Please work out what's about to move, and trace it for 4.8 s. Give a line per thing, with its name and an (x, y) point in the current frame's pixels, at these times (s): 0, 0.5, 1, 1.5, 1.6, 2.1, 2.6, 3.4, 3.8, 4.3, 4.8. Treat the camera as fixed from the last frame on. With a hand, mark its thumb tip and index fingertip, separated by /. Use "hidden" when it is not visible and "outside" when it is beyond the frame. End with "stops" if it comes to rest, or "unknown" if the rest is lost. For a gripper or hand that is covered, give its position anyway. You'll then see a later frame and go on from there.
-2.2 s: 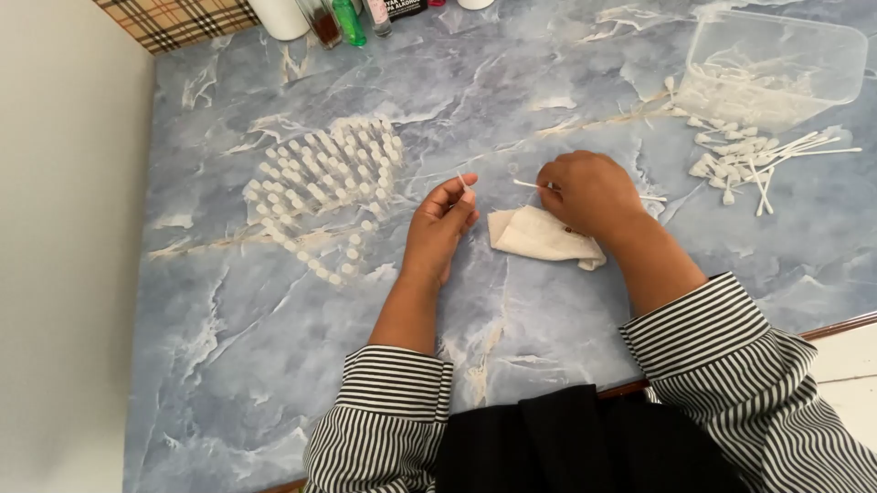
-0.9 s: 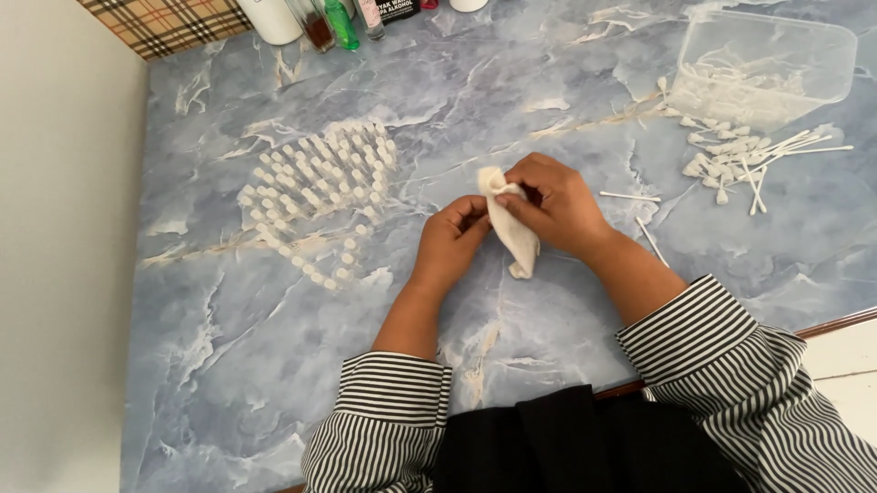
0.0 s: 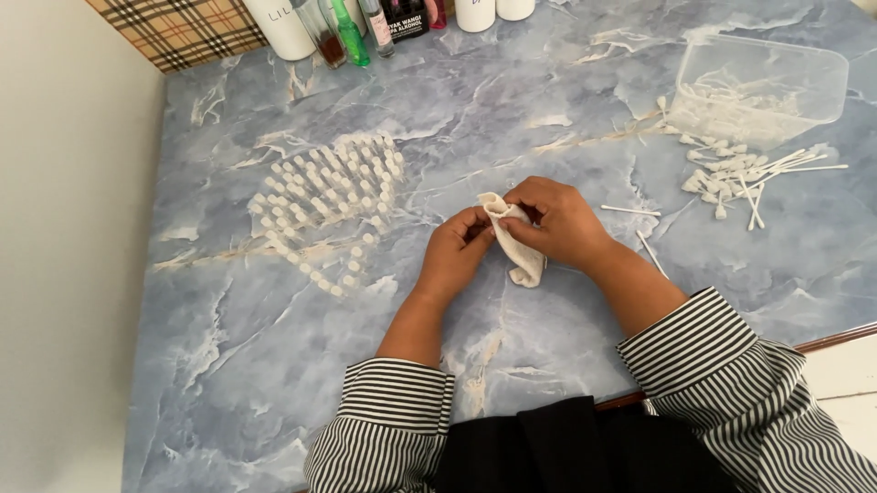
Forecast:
cream cloth: (517, 244) (522, 240) (530, 273) stops
small white spray pump with tube: hidden hidden (493, 211) (498, 211) (516, 191) (526, 181) (524, 186) (516, 193) (508, 175) (512, 170) (517, 170)
small clear vial: hidden hidden hidden hidden hidden (503, 200) (508, 199) (511, 201) (506, 190) (512, 189) (517, 187)
left hand: (497, 229)/(503, 221) (501, 229)/(506, 220) (489, 219)/(490, 206) (493, 219)/(493, 210) (494, 219)/(495, 211) (519, 203)/(511, 169) (518, 203)/(519, 184) (519, 200)/(522, 184) (505, 193)/(505, 174) (512, 193)/(506, 171) (507, 189)/(516, 172)
right hand: (502, 218)/(504, 206) (511, 216)/(516, 203) (499, 253)/(505, 228) (498, 213)/(496, 204) (513, 188)/(513, 179) (530, 180)/(535, 173) (535, 186)/(533, 182) (524, 194)/(525, 188) (520, 196)/(518, 169) (513, 208)/(514, 157) (514, 202)/(517, 157)

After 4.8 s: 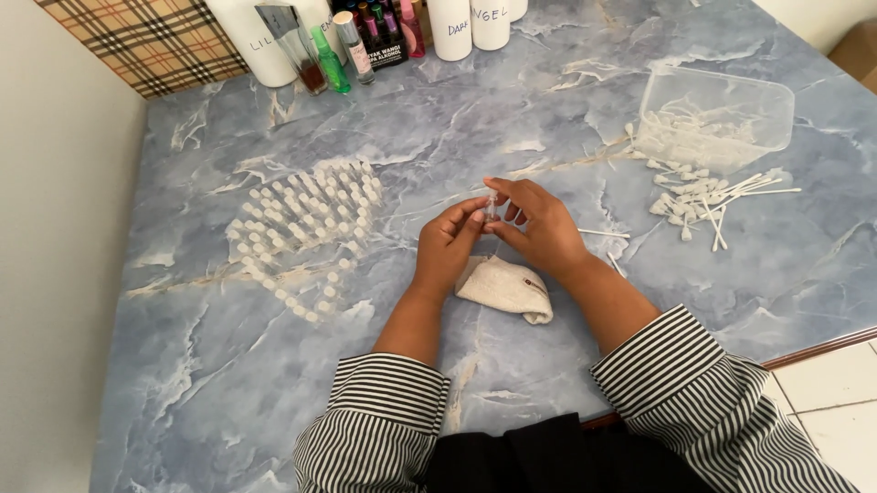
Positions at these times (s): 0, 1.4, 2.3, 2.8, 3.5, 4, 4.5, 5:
small white spray pump with tube: (491, 194) (488, 191) (488, 209) (488, 192) (489, 193) (489, 196) (489, 201) (438, 197)
small clear vial: (491, 211) (487, 208) (488, 217) (488, 209) (488, 208) (489, 211) (488, 215) (435, 209)
left hand: (481, 213)/(490, 196) (479, 213)/(482, 196) (484, 215)/(484, 201) (485, 215)/(482, 197) (489, 216)/(482, 199) (485, 216)/(478, 197) (487, 215)/(483, 197) (431, 215)/(426, 190)
right hand: (489, 225)/(490, 182) (496, 214)/(495, 172) (496, 213)/(492, 196) (497, 214)/(496, 183) (500, 216)/(491, 184) (498, 217)/(492, 185) (497, 215)/(491, 187) (447, 218)/(436, 181)

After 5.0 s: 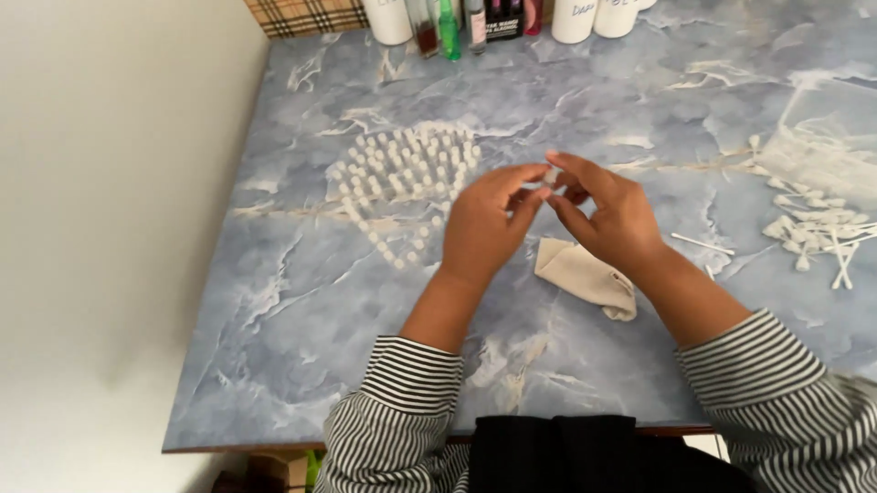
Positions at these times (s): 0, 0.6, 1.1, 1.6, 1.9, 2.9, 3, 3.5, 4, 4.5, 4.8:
small white spray pump with tube: (552, 174) (416, 168) (411, 173) hidden hidden hidden hidden hidden hidden hidden hidden
small clear vial: (547, 186) (418, 179) (413, 182) hidden hidden hidden hidden hidden hidden hidden hidden
left hand: (544, 190)/(545, 164) (416, 185)/(410, 173) (412, 188)/(407, 170) (404, 200)/(400, 164) (413, 208)/(409, 176) (409, 215)/(412, 188) (405, 206)/(405, 173) (571, 223)/(569, 172) (583, 245)/(573, 201) stops
right hand: (553, 198)/(552, 159) (428, 189)/(407, 158) (421, 190)/(405, 165) (416, 198)/(418, 190) (424, 204)/(420, 196) (426, 204)/(421, 198) (426, 200)/(422, 192) (555, 195)/(564, 188) (577, 213)/(575, 206) stops

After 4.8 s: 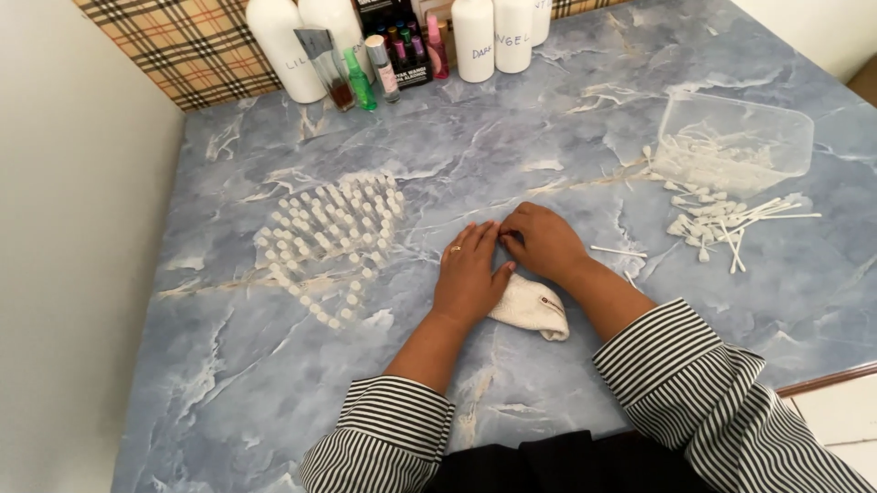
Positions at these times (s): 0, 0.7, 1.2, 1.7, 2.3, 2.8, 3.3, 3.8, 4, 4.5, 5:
small white spray pump with tube: hidden hidden hidden hidden hidden (731, 76) (604, 127) (500, 211) (499, 216) (502, 212) (484, 203)
left hand: (512, 267)/(496, 227) (518, 253)/(503, 212) (667, 136)/(670, 92) (686, 137)/(678, 149) (695, 132)/(686, 149) (729, 95)/(722, 90) (617, 128)/(612, 107) (500, 223)/(503, 196) (496, 228)/(495, 203) (498, 229)/(494, 200) (488, 217)/(478, 191)
right hand: (506, 240)/(504, 234) (510, 237)/(508, 229) (667, 116)/(673, 115) (699, 155)/(698, 147) (714, 147)/(707, 142) (737, 86)/(735, 75) (615, 113)/(615, 102) (510, 205)/(508, 199) (506, 215)/(503, 207) (512, 217)/(510, 205) (504, 324)/(504, 291)

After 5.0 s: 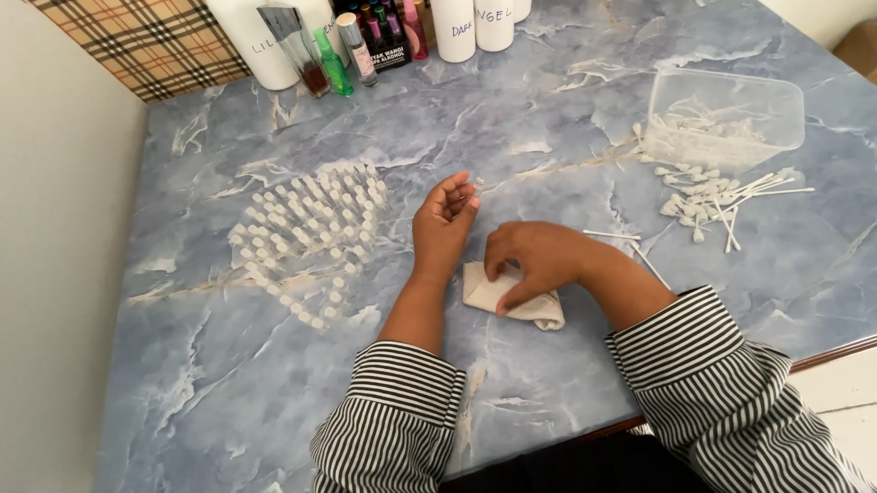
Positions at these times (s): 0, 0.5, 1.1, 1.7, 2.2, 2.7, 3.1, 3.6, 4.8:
cream cloth: (511, 294) (500, 237) (505, 217) (500, 233) (503, 228) (503, 229) (498, 230) stops
small white spray pump with tube: (470, 188) (464, 183) (492, 187) (493, 190) (493, 193) (490, 199) stops
left hand: (475, 202)/(463, 175) (468, 198)/(455, 175) (495, 206)/(486, 183) (497, 207)/(486, 186) (497, 208)/(487, 187) (496, 207)/(489, 189) (488, 201)/(481, 182) stops
right hand: (496, 314)/(494, 279) (505, 207)/(505, 201) (512, 183)/(516, 179) (501, 200)/(500, 184) (502, 196)/(502, 184) (503, 195)/(504, 183) (500, 198)/(501, 185) (496, 200)/(496, 188) (496, 205)/(497, 192)

